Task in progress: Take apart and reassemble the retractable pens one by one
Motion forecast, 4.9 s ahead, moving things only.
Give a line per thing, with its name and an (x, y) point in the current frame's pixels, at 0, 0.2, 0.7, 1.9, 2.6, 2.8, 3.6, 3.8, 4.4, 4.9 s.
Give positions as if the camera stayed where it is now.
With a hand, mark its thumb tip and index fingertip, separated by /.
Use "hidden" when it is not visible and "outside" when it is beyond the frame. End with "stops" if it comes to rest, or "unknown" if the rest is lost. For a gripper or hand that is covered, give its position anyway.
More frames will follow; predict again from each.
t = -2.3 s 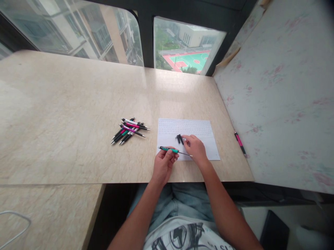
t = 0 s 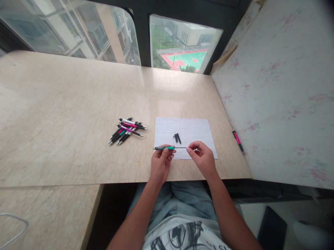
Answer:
black pen barrel tube: (179, 139) (179, 139) (179, 139) (195, 150) (186, 151) (182, 150) stops
right hand: (188, 148)/(189, 149) (185, 150)/(185, 150) (185, 145)/(184, 142) (202, 152)/(199, 150) (193, 153)/(190, 150) (188, 153)/(186, 150) (186, 152)/(185, 154) (188, 150)/(186, 158) (189, 151)/(186, 158) (187, 152)/(186, 154)

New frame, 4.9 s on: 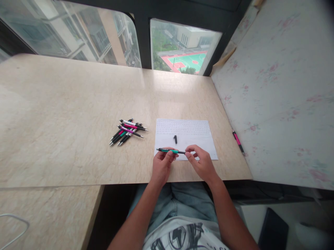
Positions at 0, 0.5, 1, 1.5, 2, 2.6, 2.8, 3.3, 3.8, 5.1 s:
black rubber pen grip: (176, 140) (176, 140) (176, 139) (194, 146) (192, 152) (185, 152) stops
silver cone pen tip: (174, 138) (174, 138) (174, 138) (174, 138) (174, 138) (174, 138) (174, 138) (174, 137) (190, 148) (189, 152)
right hand: (187, 153)/(186, 155) (189, 151)/(186, 159) (176, 142)/(178, 142) (198, 150)/(196, 147) (197, 154)/(194, 152) (184, 154)/(182, 153) (183, 154)/(182, 154) (175, 138)/(173, 136) (191, 146)/(192, 150) (191, 152)/(189, 157)

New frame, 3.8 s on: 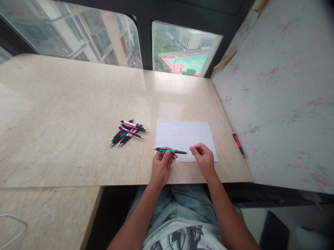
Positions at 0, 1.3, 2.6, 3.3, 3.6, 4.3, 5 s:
green retractable pen: (169, 151) (171, 152) (171, 152) (172, 153) (174, 153) (195, 146) (194, 146)
silver cone pen tip: (190, 150) (189, 154) (191, 154) (190, 155) (191, 157) hidden hidden
left hand: (170, 151)/(170, 150) (172, 152)/(172, 151) (174, 153)/(173, 151) (174, 154)/(174, 152) (178, 154)/(176, 154) (174, 154)/(178, 157) (163, 156)/(167, 150)
right hand: (191, 147)/(192, 152) (192, 154)/(190, 159) (192, 151)/(188, 150) (191, 152)/(192, 164) (191, 155)/(188, 155) (192, 151)/(202, 136) (193, 148)/(205, 136)

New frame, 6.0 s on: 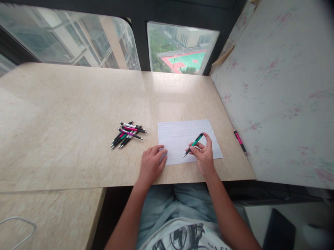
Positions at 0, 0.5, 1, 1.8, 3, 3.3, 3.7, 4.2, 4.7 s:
green retractable pen: (194, 144) (185, 139) (173, 141) (168, 141) (170, 141) (174, 138) (182, 140) (192, 144) (197, 148)
left hand: (165, 157)/(167, 153) (165, 158)/(167, 155) (165, 158)/(167, 157) (165, 159)/(166, 158) (165, 158)/(166, 158) (165, 158)/(166, 158) (165, 157)/(166, 156) (163, 155)/(165, 153) (178, 160)/(181, 157)
right hand: (193, 146)/(204, 134) (175, 136)/(176, 140) (165, 135)/(164, 143) (163, 136)/(164, 144) (165, 136)/(167, 145) (170, 133)/(169, 139) (175, 138)/(181, 129) (188, 143)/(195, 133) (191, 146)/(198, 136)

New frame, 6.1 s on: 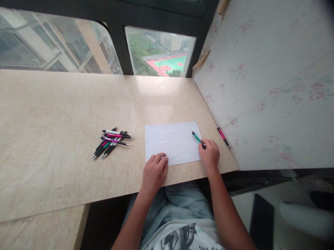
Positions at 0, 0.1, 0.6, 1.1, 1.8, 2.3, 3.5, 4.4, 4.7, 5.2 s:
green retractable pen: (199, 140) (210, 138) (220, 136) (221, 135) (220, 136) (221, 138) stops
purple retractable pen: (115, 141) (115, 141) (115, 141) (115, 141) (115, 141) (115, 141) (135, 146) (148, 159) stops
left hand: (166, 163)/(169, 161) (166, 162)/(169, 161) (167, 162)/(169, 161) (167, 163)/(169, 161) (166, 164)/(169, 161) (160, 162)/(163, 159) (145, 157)/(139, 154) (158, 158)/(159, 156) stops
right hand: (202, 144)/(200, 141) (213, 142)/(213, 139) (223, 140)/(223, 137) (224, 139)/(224, 136) (224, 140)/(223, 136) (174, 156)/(171, 155) (174, 155)/(171, 154) (172, 151)/(169, 157) (170, 150)/(168, 156) (167, 154)/(167, 163)

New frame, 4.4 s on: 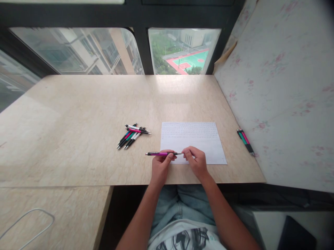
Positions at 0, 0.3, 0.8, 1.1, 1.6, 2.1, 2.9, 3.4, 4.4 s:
silver cone pen tip: (181, 153) (180, 153) (180, 154) (182, 155) (182, 153) (182, 153) (188, 144) (185, 141) (184, 143)
right hand: (186, 150)/(183, 156) (184, 149)/(182, 154) (181, 152)/(181, 161) (184, 151)/(183, 161) (183, 153)/(181, 154) (183, 152)/(181, 153) (191, 145)/(190, 144) (187, 143)/(184, 142) (183, 155)/(182, 152)

